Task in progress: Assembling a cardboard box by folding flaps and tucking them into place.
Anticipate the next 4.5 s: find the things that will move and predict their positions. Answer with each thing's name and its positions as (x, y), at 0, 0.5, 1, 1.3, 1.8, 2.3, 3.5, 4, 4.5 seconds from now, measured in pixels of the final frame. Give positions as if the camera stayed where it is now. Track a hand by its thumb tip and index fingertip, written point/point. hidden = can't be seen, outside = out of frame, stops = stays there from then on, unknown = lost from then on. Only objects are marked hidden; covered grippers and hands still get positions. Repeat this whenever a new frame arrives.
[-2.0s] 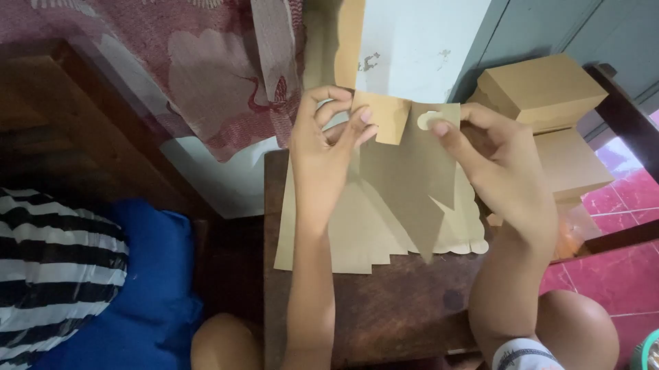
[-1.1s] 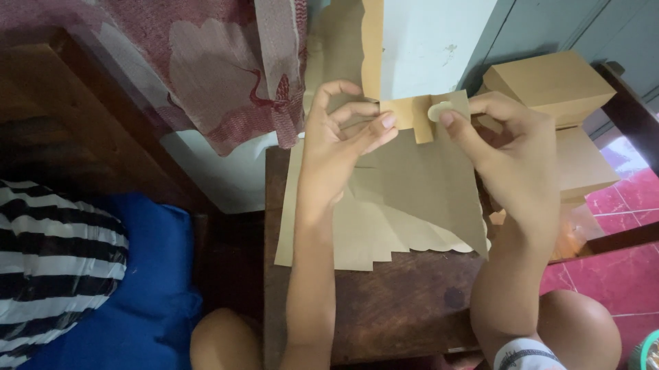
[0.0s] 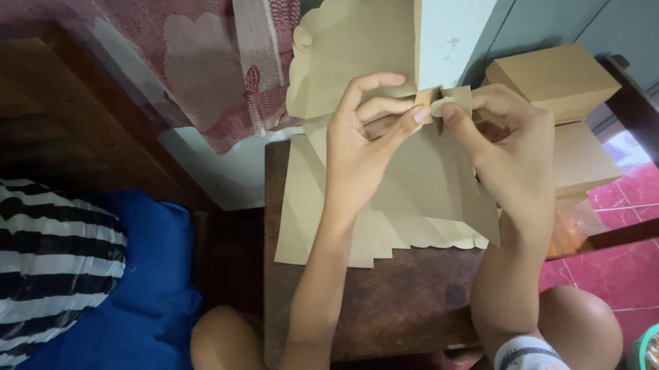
brown cardboard box blank with scalloped lid: (404, 142) (406, 144) (411, 142) (413, 141) (412, 143) (413, 144) (409, 162) (399, 168) (420, 198)
left hand: (426, 111)/(404, 85) (426, 110)/(409, 88) (432, 112)/(421, 83) (409, 98)/(419, 78) (421, 114)/(407, 72) (422, 111)/(417, 85) (425, 116)/(429, 104) (413, 129)/(403, 104) (445, 161)/(459, 126)
right hand: (446, 103)/(443, 121) (440, 100)/(440, 119) (444, 100)/(447, 122) (444, 97)/(447, 123) (439, 107)/(446, 130) (436, 103)/(452, 101) (450, 109)/(439, 107) (421, 139)/(408, 127) (439, 171)/(442, 167)

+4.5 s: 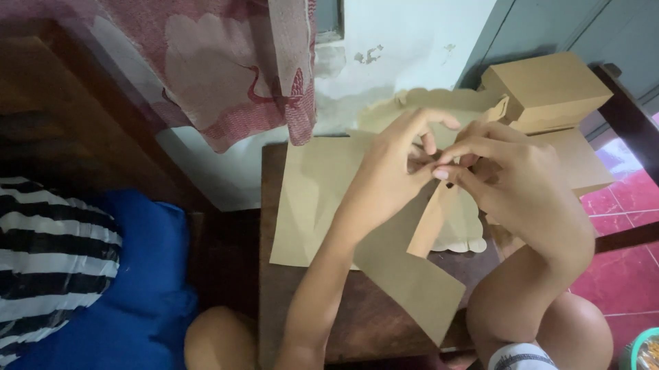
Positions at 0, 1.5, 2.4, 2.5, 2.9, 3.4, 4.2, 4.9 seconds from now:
brown cardboard box blank with scalloped lid: (417, 200) (395, 207) (421, 198) (420, 198) (411, 172) (407, 161) (412, 164) (412, 165)
left hand: (442, 164)/(456, 130) (412, 176)/(408, 135) (419, 130)/(446, 123) (446, 171)/(443, 122) (413, 151)/(406, 96) (408, 123)/(412, 106) (400, 131)/(413, 118) (412, 139)/(428, 120)
right hand: (436, 174)/(439, 170) (428, 177)/(427, 181) (437, 135)/(434, 144) (434, 135)/(431, 144) (440, 120)/(441, 96) (428, 118)/(429, 82) (414, 159)/(434, 95) (398, 161)/(419, 95)

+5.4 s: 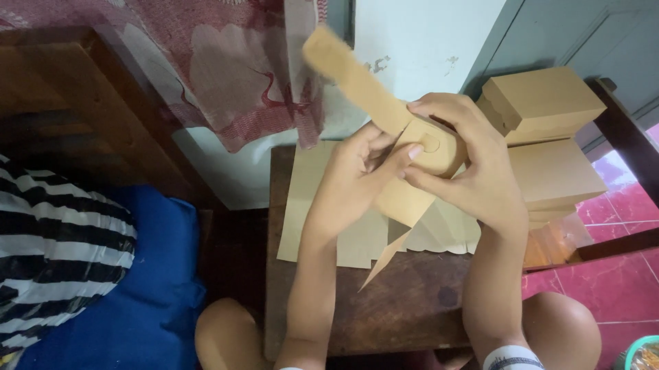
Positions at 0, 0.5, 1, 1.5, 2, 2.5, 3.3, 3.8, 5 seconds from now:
brown cardboard box blank with scalloped lid: (412, 170) (406, 180) (405, 180) (431, 200) (431, 184) (437, 158) (449, 154) (462, 146) (448, 112)
left hand: (416, 148)/(422, 125) (409, 127)/(414, 133) (413, 138)/(431, 141) (426, 145)/(421, 110) (373, 133)/(389, 70) (366, 125)/(375, 80) (394, 112)/(396, 92) (365, 131)/(378, 105) (386, 110)/(380, 106)
right hand: (400, 161)/(414, 109) (398, 166)/(412, 109) (423, 151)/(437, 115) (472, 133)/(462, 102) (595, 103)/(561, 87) (473, 121)/(483, 123) (397, 116)/(397, 113) (380, 122)/(374, 122) (397, 110)/(400, 95)

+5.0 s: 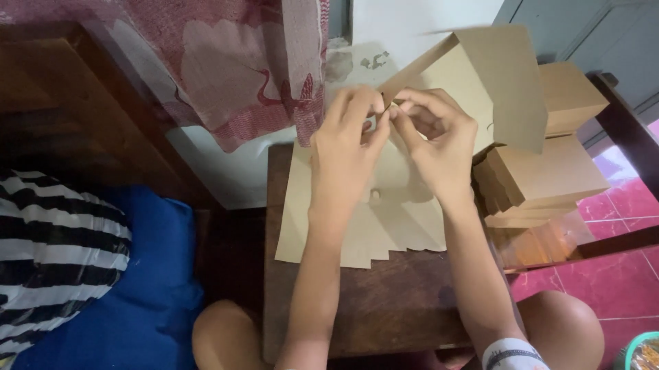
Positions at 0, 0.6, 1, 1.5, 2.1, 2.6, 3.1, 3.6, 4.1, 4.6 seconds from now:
brown cardboard box blank with scalloped lid: (448, 113) (443, 129) (439, 134) (441, 150) (441, 158) (433, 171) (440, 167) (430, 173) (397, 162) (415, 156)
left hand: (384, 112)/(378, 107) (386, 99)/(392, 104) (388, 96)/(393, 94) (390, 99)/(385, 94) (392, 109)/(386, 110) (379, 135)/(376, 139) (383, 137)/(374, 146) (374, 145)/(364, 123) (331, 137)/(327, 119) (316, 141)/(318, 125)
right hand: (395, 111)/(399, 95) (396, 102)/(404, 91) (393, 100)/(402, 86) (396, 105)/(402, 86) (392, 114)/(399, 95) (386, 142)/(385, 123) (393, 142)/(383, 121) (373, 141)/(384, 129) (410, 122)/(412, 111) (516, 86)/(524, 91)

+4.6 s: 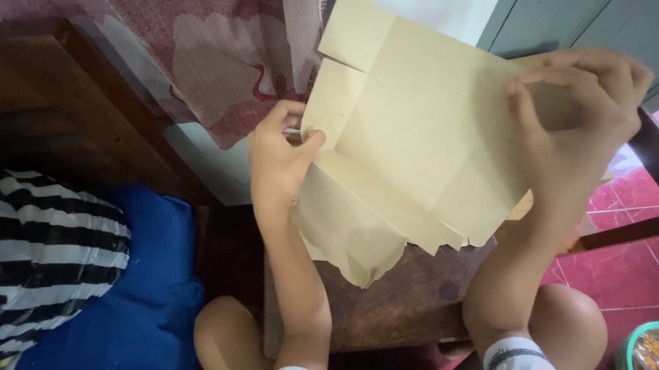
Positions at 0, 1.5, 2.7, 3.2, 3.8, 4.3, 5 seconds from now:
brown cardboard box blank with scalloped lid: (412, 149) (409, 150) (416, 139) (429, 138) (416, 138) (420, 140) (431, 135)
left hand: (312, 135)/(314, 119) (312, 133)/(310, 105) (397, 159)/(373, 168) (418, 144)/(391, 157) (412, 146)/(389, 159) (430, 123)/(431, 139) (430, 120)/(438, 128)
right hand: (516, 75)/(523, 80) (472, 176)/(462, 180) (476, 131)/(465, 114) (473, 105)/(473, 80) (466, 102)/(469, 80) (451, 106)/(449, 112) (455, 95)/(458, 92)

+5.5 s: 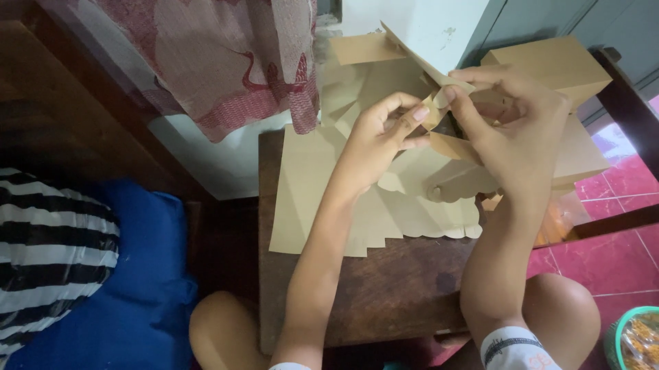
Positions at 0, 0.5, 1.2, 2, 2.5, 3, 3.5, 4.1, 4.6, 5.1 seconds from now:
brown cardboard box blank with scalloped lid: (427, 121) (428, 121) (421, 129) (408, 139) (400, 139) (399, 146) (386, 139) (381, 131) (382, 120) (380, 109)
left hand: (425, 107)/(432, 117) (432, 109)/(429, 125) (425, 101)/(415, 117) (422, 107)/(422, 101) (427, 112)/(402, 124) (423, 111)/(402, 126) (416, 115)/(397, 129) (412, 107)/(404, 124) (401, 90)/(392, 122) (419, 112)/(409, 127)
right hand: (451, 83)/(453, 76) (458, 85)/(458, 89) (446, 91)/(444, 91) (428, 109)/(449, 72) (430, 130)/(443, 115) (452, 103)/(456, 118) (454, 101)/(454, 113) (441, 100)/(444, 119) (414, 113)/(426, 98) (425, 134)/(415, 85)

